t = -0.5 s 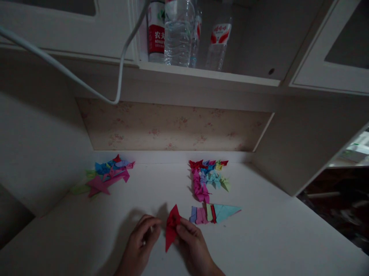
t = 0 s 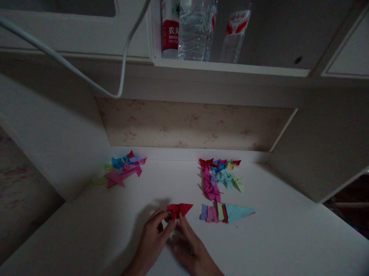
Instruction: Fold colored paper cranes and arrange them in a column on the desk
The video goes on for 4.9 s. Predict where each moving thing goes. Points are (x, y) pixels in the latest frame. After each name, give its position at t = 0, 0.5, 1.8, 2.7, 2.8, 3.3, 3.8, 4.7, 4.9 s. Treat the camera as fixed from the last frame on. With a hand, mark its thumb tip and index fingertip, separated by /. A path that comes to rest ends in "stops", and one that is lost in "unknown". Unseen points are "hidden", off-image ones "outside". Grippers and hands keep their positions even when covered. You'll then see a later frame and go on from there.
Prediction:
red paper crane: (179, 210) (185, 225) (221, 191) (230, 195) (230, 195) (228, 196) (228, 196) stops
left hand: (175, 218)/(177, 216) (169, 216)/(171, 214) (219, 184)/(221, 184) (226, 190)/(230, 190) stops
right hand: (176, 251)/(179, 216) (186, 223)/(183, 217) (196, 211)/(189, 213) (189, 220)/(186, 218) (189, 221)/(186, 218) (189, 224)/(186, 219) (189, 225)/(186, 219) (185, 222)/(184, 223) (179, 218)/(178, 221)

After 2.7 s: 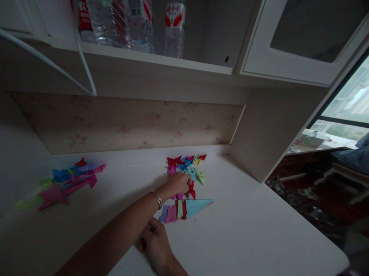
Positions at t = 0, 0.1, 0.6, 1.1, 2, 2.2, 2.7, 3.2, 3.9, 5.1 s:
pink paper airplane: (53, 195) (53, 195) (53, 195) (53, 195) (53, 195) (53, 195) (53, 195) (68, 192) (123, 209) (123, 228)
right hand: (138, 229)/(135, 227) (138, 230)/(135, 227) (137, 233)/(135, 228) (138, 233)/(136, 228) (134, 232)/(136, 232) (127, 228)/(128, 232) (51, 220)/(53, 214) (76, 208)/(73, 212) (132, 224)/(133, 222) (136, 222)/(138, 222)

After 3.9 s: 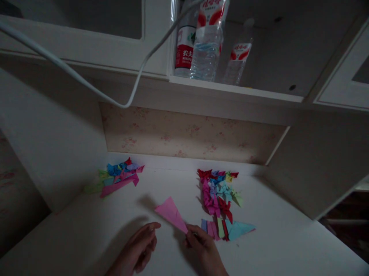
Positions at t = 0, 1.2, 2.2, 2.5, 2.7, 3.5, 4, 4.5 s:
pink paper airplane: (171, 213) (172, 233) (172, 233) (173, 232) (177, 237) (177, 234) (175, 236) (178, 242)
left hand: (155, 226)/(159, 229) (162, 235)/(163, 237) (162, 238)/(166, 227) (161, 236)/(165, 226) (165, 240)/(169, 232) (165, 239)/(158, 258) (165, 238)/(164, 251) (168, 244)/(169, 233)
right hand: (189, 232)/(183, 229) (191, 231)/(188, 231) (191, 229)/(192, 223) (185, 235)/(182, 233) (183, 236)/(177, 253) (185, 235)/(183, 261) (184, 236)/(178, 237) (191, 247)/(187, 247)

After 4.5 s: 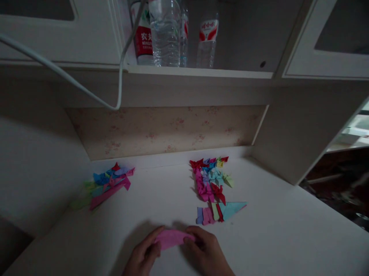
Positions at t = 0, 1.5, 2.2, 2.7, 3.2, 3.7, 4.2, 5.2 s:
pink paper airplane: (172, 238) (231, 210) stops
pink paper crane: (114, 182) (114, 182) (114, 182) (112, 185) (134, 205) (171, 237) (170, 242) (168, 240)
left hand: (161, 244)/(164, 232) (168, 248)/(171, 250) (132, 227)/(138, 227) (107, 195)/(110, 191) unknown
right hand: (185, 241)/(182, 240) (244, 201)/(240, 198) (164, 249)/(163, 259) (164, 248)/(162, 259) (164, 240)/(163, 249) (180, 224)/(168, 226) (171, 239)/(167, 244) (170, 243)/(172, 245)

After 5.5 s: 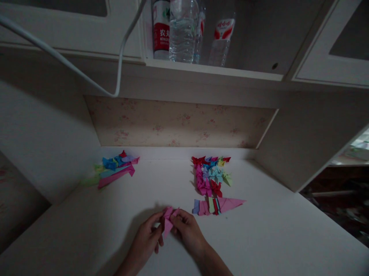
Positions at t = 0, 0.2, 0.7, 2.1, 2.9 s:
pink paper crane: (168, 219) (169, 218) (169, 221) (218, 199) (229, 187)
left hand: (166, 222)/(166, 214) (167, 222)/(167, 220) (168, 220)/(168, 228) (169, 225)/(170, 224) (166, 217)/(166, 223)
right hand: (172, 215)/(171, 223) (172, 214)/(170, 223) (176, 210)/(174, 221) (224, 197)/(220, 202) (232, 184)/(229, 186)

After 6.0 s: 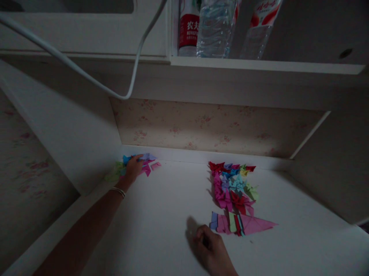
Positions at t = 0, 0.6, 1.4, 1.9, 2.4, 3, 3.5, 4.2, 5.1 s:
lavender paper crane: (147, 157) (178, 210) (187, 236) (186, 244) (187, 239) (187, 234) (188, 235) (202, 214) (272, 193)
left hand: (145, 157)/(144, 156) (169, 217)/(170, 212) (184, 233)/(185, 240) (184, 232)/(184, 233) (185, 228)/(185, 232) (184, 226)/(186, 230) (184, 225)/(186, 230) (204, 207)/(206, 211) (274, 183)/(272, 183)
right hand: (194, 237)/(198, 244) (198, 221)/(190, 211) (197, 231)/(192, 233) (187, 252)/(184, 234) (191, 240)/(185, 225) (189, 241)/(186, 224) (191, 237)/(188, 221) (204, 228)/(199, 214) unknown

